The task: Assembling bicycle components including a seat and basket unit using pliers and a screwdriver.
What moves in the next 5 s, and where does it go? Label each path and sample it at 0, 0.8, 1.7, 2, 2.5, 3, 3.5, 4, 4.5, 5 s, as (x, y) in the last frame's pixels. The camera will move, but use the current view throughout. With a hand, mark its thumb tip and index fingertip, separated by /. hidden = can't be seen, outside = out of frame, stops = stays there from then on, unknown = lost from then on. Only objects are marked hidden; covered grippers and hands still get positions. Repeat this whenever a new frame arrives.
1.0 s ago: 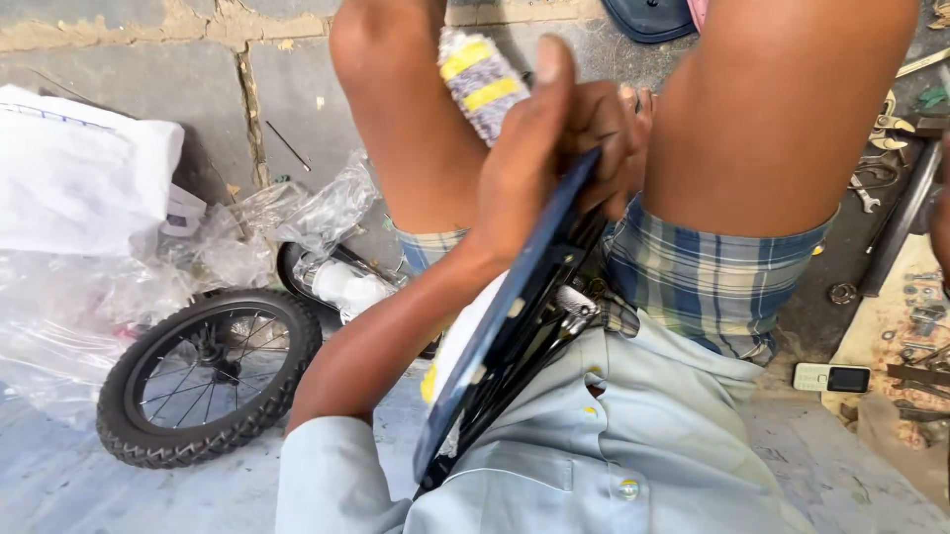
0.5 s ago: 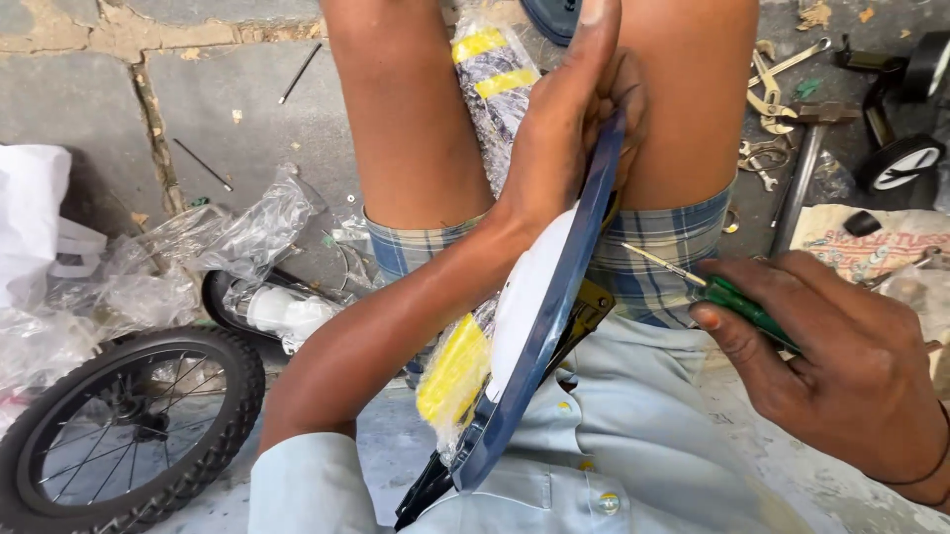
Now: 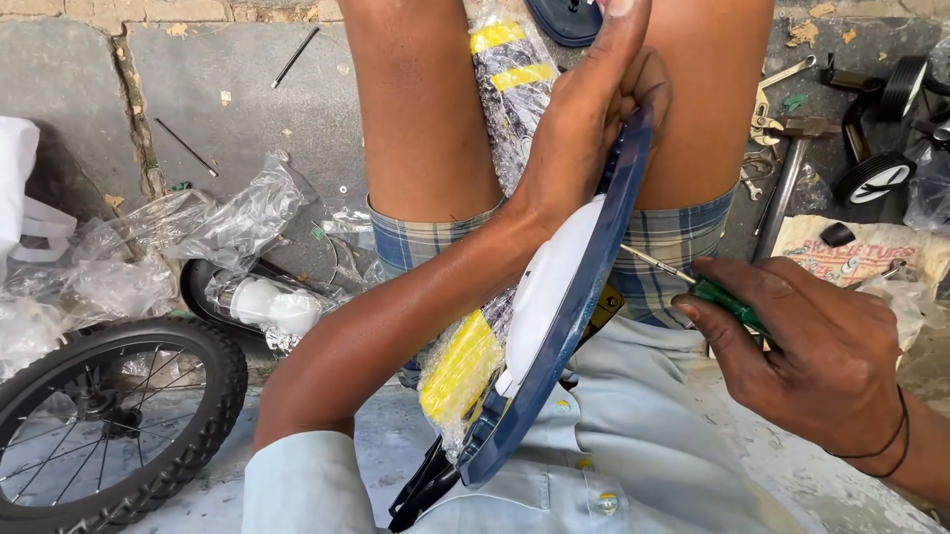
bicycle carrier seat with blue backrest: (549, 282) (549, 286) (542, 276) (546, 278) (543, 280) (544, 286) (539, 283) (524, 296) (509, 295) (520, 296)
green-handled screwdriver: (705, 291) (689, 286) (670, 259) (661, 252) (656, 257) (665, 266) (648, 246) (646, 262) (618, 247) (624, 254)
left hand: outside/(640, 131) (612, 6)/(636, 132) outside/(622, 115) (591, 2)/(626, 116) (586, 0)/(625, 115) outside/(628, 111) outside/(624, 109) outside/(620, 114) outside/(604, 110) outside/(587, 105)
right hand: (683, 306)/(704, 264) (689, 292)/(700, 252) (684, 267)/(678, 250) (699, 275)/(689, 234) (688, 268)/(661, 234) (665, 264)/(657, 274) (660, 260)/(659, 278) (650, 293)/(656, 259) (641, 299)/(639, 265) (658, 278)/(668, 254)

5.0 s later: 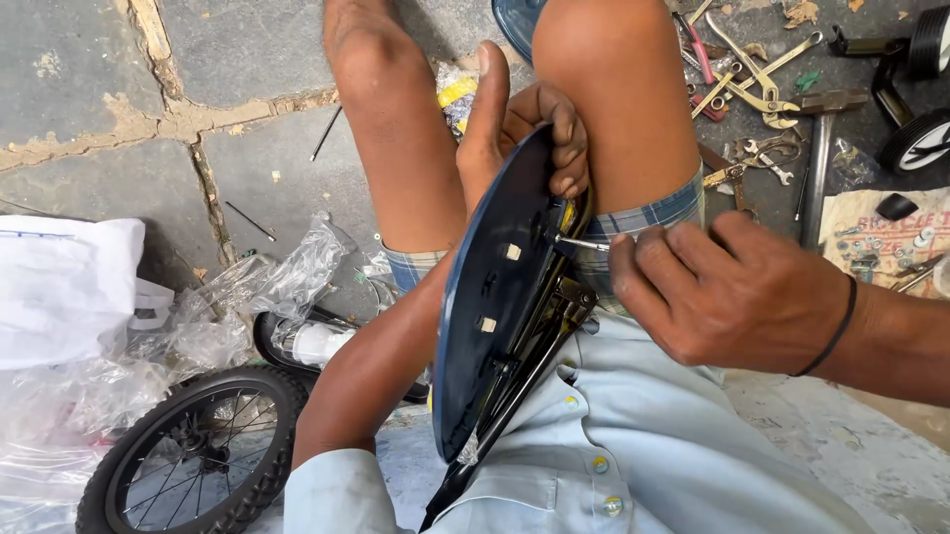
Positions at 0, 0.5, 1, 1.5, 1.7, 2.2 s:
bicycle carrier seat with blue backrest: (508, 297) (501, 289) (505, 271) (461, 289) (379, 273) (7, 104)
green-handled screwdriver: (620, 251) (607, 242) (604, 227) (709, 212) (741, 207) hidden
left hand: (459, 39)/(541, 119) (465, 49)/(543, 128) (508, 91)/(557, 154) (414, 139)/(436, 148) (422, 71)/(434, 77) unknown
right hand: (644, 267)/(649, 243) (646, 259)/(635, 234) (633, 246)/(627, 207) (774, 130)/(773, 135) (837, 79)/(867, 59) (444, 21)/(440, 32)

